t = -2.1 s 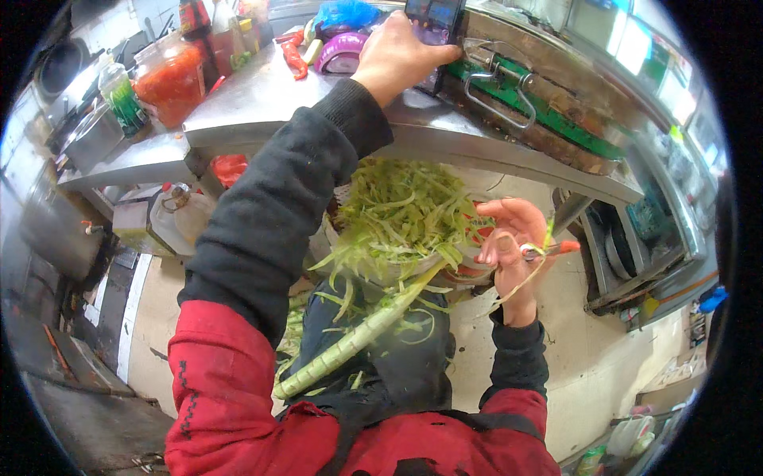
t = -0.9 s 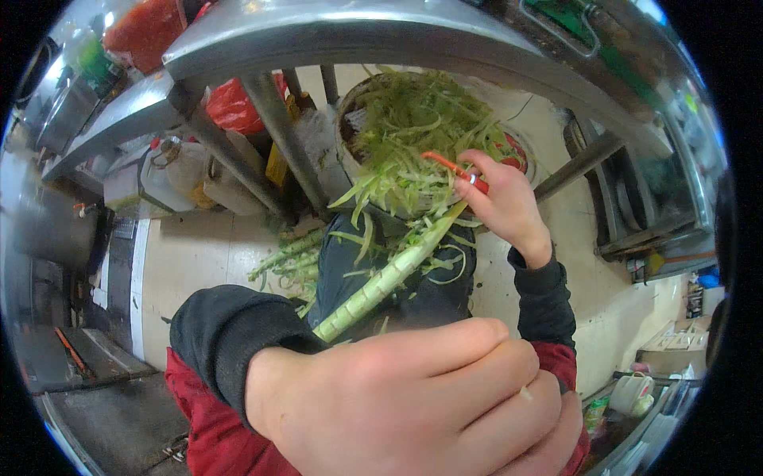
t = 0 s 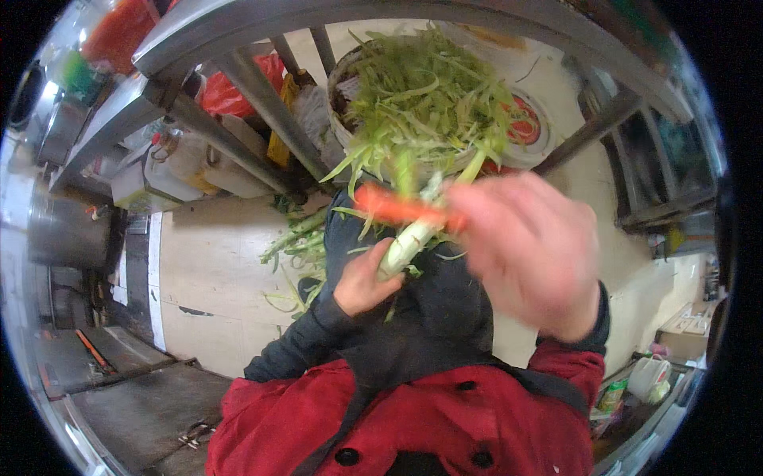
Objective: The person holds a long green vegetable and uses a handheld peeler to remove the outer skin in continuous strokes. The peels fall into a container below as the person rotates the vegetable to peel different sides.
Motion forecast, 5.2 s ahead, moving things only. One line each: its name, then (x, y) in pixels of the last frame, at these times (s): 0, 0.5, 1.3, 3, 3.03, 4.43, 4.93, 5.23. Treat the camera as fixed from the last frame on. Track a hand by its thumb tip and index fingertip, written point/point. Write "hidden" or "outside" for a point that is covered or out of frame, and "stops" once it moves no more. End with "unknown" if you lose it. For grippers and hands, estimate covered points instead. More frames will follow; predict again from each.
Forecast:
long green celtuce stalk: (415, 238) (399, 226) (423, 238) (390, 214) (389, 215) (413, 233) (416, 233) (426, 247)
orange handheld peeler: (411, 212) (287, 418) (508, 188) (466, 105) (471, 95) (473, 174) (460, 173) (506, 95)
left hand: (407, 270)/(392, 234) (394, 268)/(388, 243) (409, 276)/(396, 248) (385, 274)/(367, 259) (384, 273)/(366, 258) (427, 241)/(426, 215) (434, 248)/(414, 214) (440, 261)/(419, 225)
right hand: (462, 229)/(457, 195) (371, 391)/(349, 380) (512, 212)/(514, 202) (480, 135)/(479, 125) (482, 126)/(483, 119) (490, 197)/(494, 177) (498, 177)/(499, 159) (516, 127)/(521, 117)

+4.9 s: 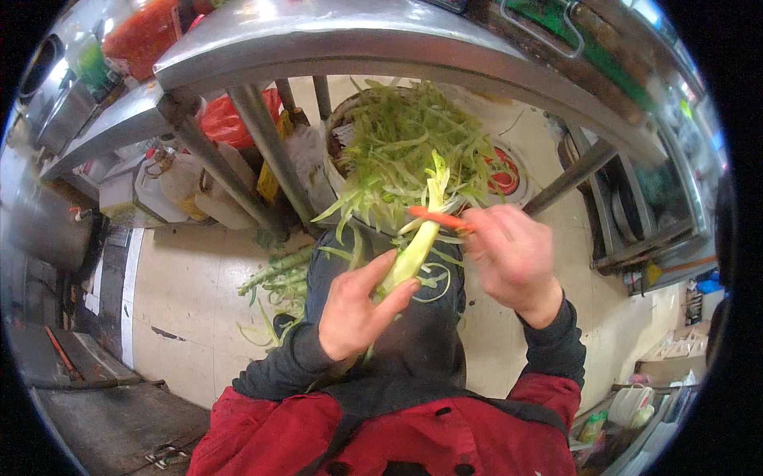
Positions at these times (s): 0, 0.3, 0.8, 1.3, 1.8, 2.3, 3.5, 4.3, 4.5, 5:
long green celtuce stalk: (399, 274) (409, 287) (409, 308) (402, 304) (404, 302) (401, 294) (383, 279) (431, 257) (438, 233) (428, 220)
orange handheld peeler: (444, 220) (489, 150) (469, 177) (454, 192) (443, 182) (460, 193) (515, 173) (451, 212) (466, 200) (468, 171)
left hand: (415, 288)/(398, 257) (421, 300)/(403, 266) (409, 322)/(415, 294) (399, 313)/(407, 291) (402, 306)/(413, 308) (402, 284)/(431, 298) (388, 268)/(406, 270) (500, 363)/(511, 347) (486, 341)/(503, 327) (406, 292)/(416, 291)
right hand: (478, 224)/(479, 208) (497, 180)/(502, 170) (487, 199)/(488, 189) (473, 207)/(477, 196) (455, 210)/(459, 197) (474, 212)/(477, 197) (504, 212)/(503, 199) (454, 228)/(408, 247) (460, 218)/(429, 226) (440, 182)/(443, 187)

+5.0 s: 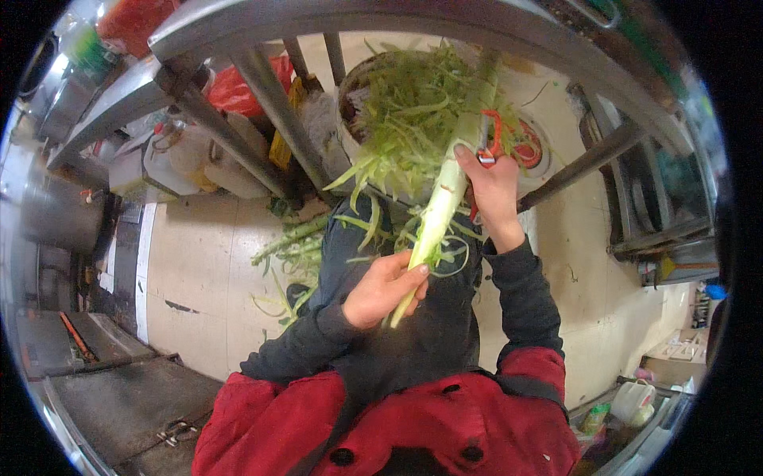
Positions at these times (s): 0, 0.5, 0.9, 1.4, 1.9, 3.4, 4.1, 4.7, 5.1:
long green celtuce stalk: (448, 190) (432, 178) (425, 186) (425, 185) (427, 178) (429, 182) (419, 190) (412, 200) (415, 201)
orange handheld peeler: (491, 140) (432, 235) (485, 117) (485, 100) (439, 179) (403, 257) (439, 183) (458, 152) (465, 116)
left hand: (423, 267)/(433, 265) (419, 273)/(420, 279) (404, 294)/(397, 301) (395, 291)/(384, 303) (379, 253)/(366, 241) (392, 302)/(395, 297) (389, 312)/(387, 311) (385, 321)/(375, 322) (386, 320)/(378, 321)
right hand: (462, 151)/(464, 156) (453, 250)/(454, 239) (497, 146)/(496, 142) (499, 131)/(497, 128) (457, 196)/(459, 187) (431, 249)/(433, 235) (465, 209)/(465, 200) (482, 181)/(478, 172) (486, 146)/(484, 136)

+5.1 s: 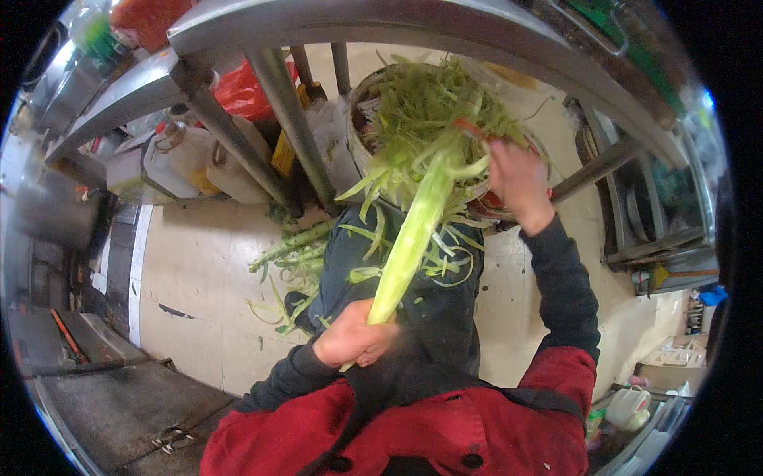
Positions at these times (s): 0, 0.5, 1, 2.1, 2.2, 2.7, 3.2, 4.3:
orange handheld peeler: (473, 131) (464, 157) (447, 169) (404, 270) (443, 180) (399, 279) (470, 147) (487, 118)
left hand: (394, 329)/(386, 329) (362, 304)/(348, 288) (382, 314)/(383, 309) (385, 316)/(369, 308) (385, 317)/(369, 309) (384, 316)/(369, 309) (374, 310)/(361, 307) (371, 310)/(369, 317)
right hand: (492, 160)/(490, 150) (475, 182)/(479, 178) (465, 202)/(469, 198) (436, 264)/(437, 259) (473, 206)/(468, 201) (427, 266)/(429, 256) (483, 157)/(487, 150) (498, 151)/(495, 149)

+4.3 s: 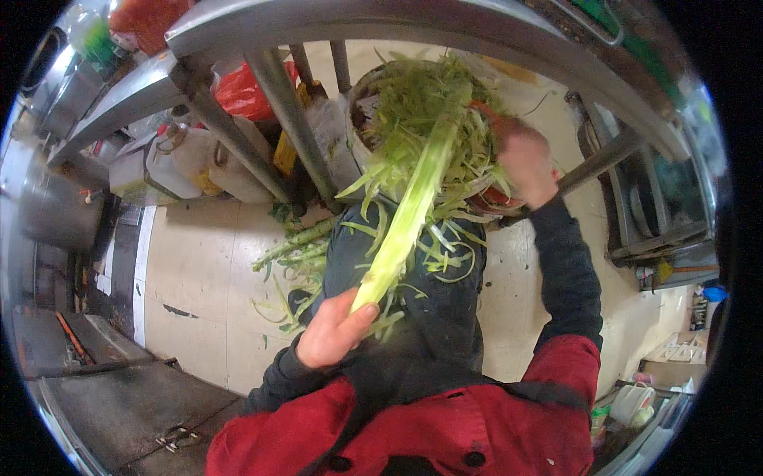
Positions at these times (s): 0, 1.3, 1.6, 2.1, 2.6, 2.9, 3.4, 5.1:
orange handheld peeler: (486, 113) (499, 118) (399, 257) (459, 164) (491, 121) (467, 145) (441, 168) (486, 131)
left hand: (372, 306)/(370, 314) (363, 306)/(369, 323) (372, 312)/(374, 329) (374, 322)/(379, 321) (369, 318)/(358, 315) (365, 302)/(346, 294) (382, 311)/(376, 308) (376, 318)/(360, 316)
right hand: (498, 146)/(495, 143) (511, 158)/(509, 151) (440, 241)/(434, 231) (486, 188)/(480, 178) (510, 149)/(510, 144) (481, 172)/(477, 164) (461, 202)/(458, 192) (507, 162)/(500, 152)

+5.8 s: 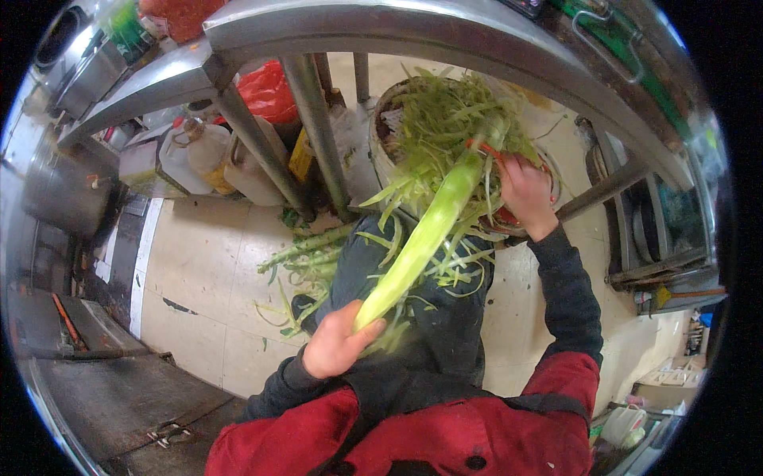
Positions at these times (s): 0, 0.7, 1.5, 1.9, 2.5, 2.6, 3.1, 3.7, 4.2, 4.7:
long green celtuce stalk: (435, 224) (430, 220) (426, 224) (424, 230) (427, 230) (428, 232) (432, 216) (424, 228) (420, 235) (419, 233)
orange handheld peeler: (488, 151) (512, 125) (499, 147) (435, 214) (461, 170) (508, 134) (464, 178) (502, 146) (490, 127) (447, 186)
left hand: (380, 324)/(368, 321) (377, 326)/(368, 325) (388, 314)/(381, 329) (390, 313)/(385, 326) (384, 320)/(381, 332) (381, 328)/(378, 336) (380, 301)/(367, 276) (388, 326)/(385, 328) (387, 335)/(386, 334) (383, 337)/(377, 326)
right hand: (510, 166)/(512, 159) (524, 155)/(521, 150) (509, 176)/(507, 173) (464, 233)/(459, 225) (482, 201)/(480, 189) (516, 161)/(512, 148) (477, 198)/(478, 194) (510, 185)/(505, 177) (501, 166)/(498, 160) (474, 211)/(470, 205)

